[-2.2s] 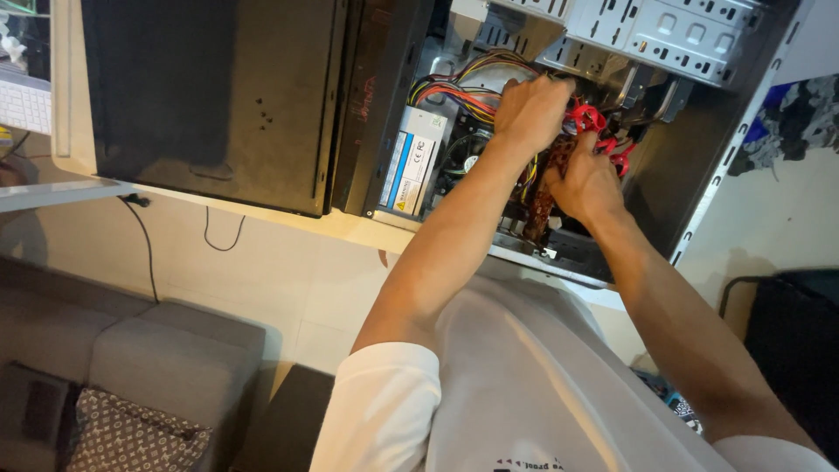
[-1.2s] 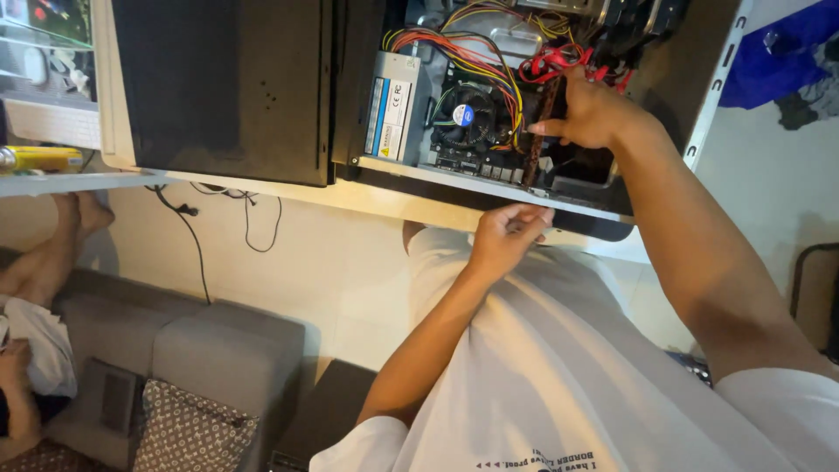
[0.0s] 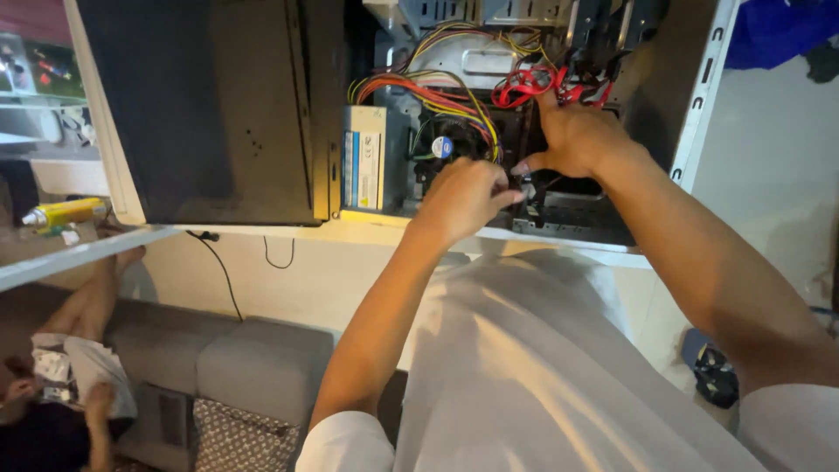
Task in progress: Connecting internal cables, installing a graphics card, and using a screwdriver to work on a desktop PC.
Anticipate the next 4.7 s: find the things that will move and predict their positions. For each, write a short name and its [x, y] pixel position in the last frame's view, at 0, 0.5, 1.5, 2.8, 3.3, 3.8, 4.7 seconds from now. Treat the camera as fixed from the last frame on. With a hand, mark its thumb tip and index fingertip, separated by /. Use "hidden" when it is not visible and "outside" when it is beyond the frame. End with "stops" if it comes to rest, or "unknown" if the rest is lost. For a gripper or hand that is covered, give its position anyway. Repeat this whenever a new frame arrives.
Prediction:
graphics card: [530, 155] [529, 153] [528, 136] [538, 128] [533, 135] [509, 160] [509, 160]
left hand: [522, 198]/[500, 199] [526, 219]/[514, 213] [529, 225]/[515, 218] [545, 210]/[531, 184] [541, 220]/[528, 190] [449, 217]/[408, 222] [249, 116]/[251, 114]
right hand: [520, 172]/[545, 100] [525, 165]/[544, 100] [528, 161]/[544, 92] [529, 151]/[555, 116] [521, 157]/[536, 96] [538, 155]/[559, 124] [554, 140]/[569, 140]

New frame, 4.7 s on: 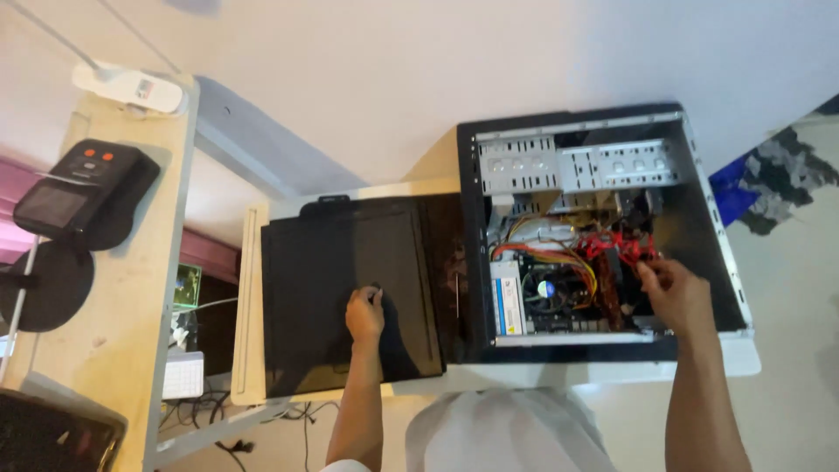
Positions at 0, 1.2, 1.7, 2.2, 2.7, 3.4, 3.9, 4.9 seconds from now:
black and green screwdriver: [461, 315] [461, 315] [461, 315] [461, 315] [461, 315] [466, 360] [556, 346] [600, 343]
small screw: hidden hidden hidden [419, 310] [424, 345] [422, 338] [437, 340] [502, 331]
left hand: [377, 293]/[376, 293] [381, 313]/[366, 306] [380, 301]/[379, 303] [424, 313]/[419, 310] [427, 348]/[424, 344] [423, 339]/[423, 337] [436, 339]/[450, 344] [499, 324]/[506, 340]
right hand: [640, 268]/[646, 270] [659, 263]/[666, 265] [664, 263]/[672, 268] [489, 393]/[479, 381] [464, 369]/[446, 343] [474, 386]/[464, 363] [622, 350]/[599, 328] [682, 349]/[652, 330]

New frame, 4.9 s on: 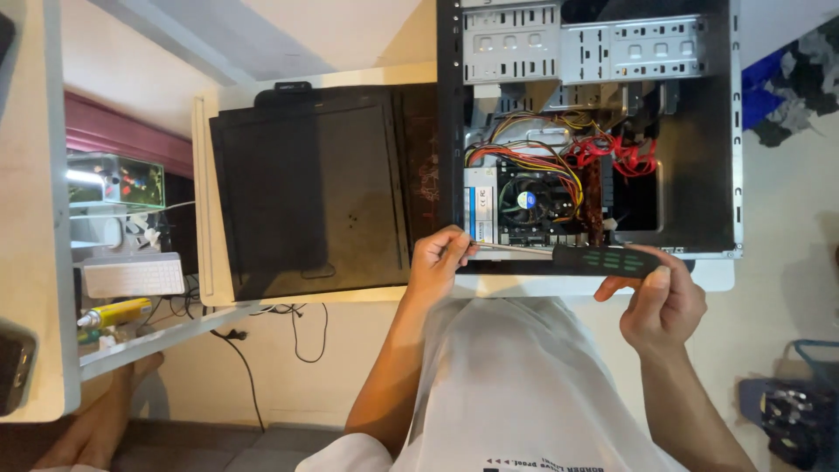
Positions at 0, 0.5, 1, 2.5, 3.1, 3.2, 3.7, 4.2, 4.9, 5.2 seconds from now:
black and green screwdriver: [573, 258] [631, 255] [665, 252] [732, 211] [706, 213] [702, 213] [689, 211] [674, 216] [656, 223] [647, 225]
small screw: [469, 241] [527, 251] [559, 250] [618, 216] hidden hidden hidden hidden hidden hidden
left hand: [467, 235]/[473, 251] [525, 243]/[516, 264] [560, 241]/[551, 259] [613, 265]/[607, 223] [598, 270]/[609, 231] [597, 269]/[608, 233] [591, 267]/[604, 238] [592, 267]/[602, 240] [584, 266]/[602, 249] [588, 262]/[600, 255]
right hand: [661, 270]/[632, 246] [733, 264]/[692, 253] [773, 261]/[723, 251] [766, 211]/[796, 207] [717, 222]/[752, 218] [713, 224]/[748, 220] [702, 218]/[732, 214] [677, 231]/[686, 219] [654, 246]/[673, 223] [643, 252]/[674, 233]

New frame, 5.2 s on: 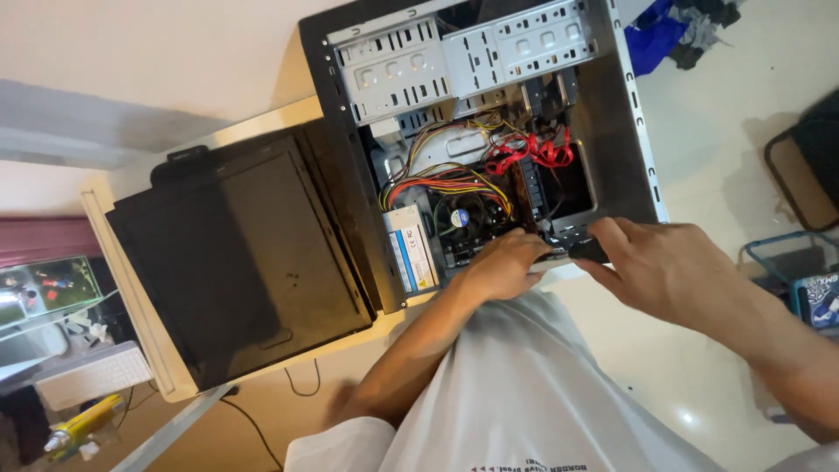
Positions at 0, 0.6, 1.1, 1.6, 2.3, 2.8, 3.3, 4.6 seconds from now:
right hand: [586, 269]/[611, 244] [594, 265]/[616, 242] [599, 269]/[602, 267] [602, 271]/[578, 247] [596, 274]/[605, 239] [597, 269]/[617, 247] [595, 275]/[604, 238] [596, 265]/[625, 237]

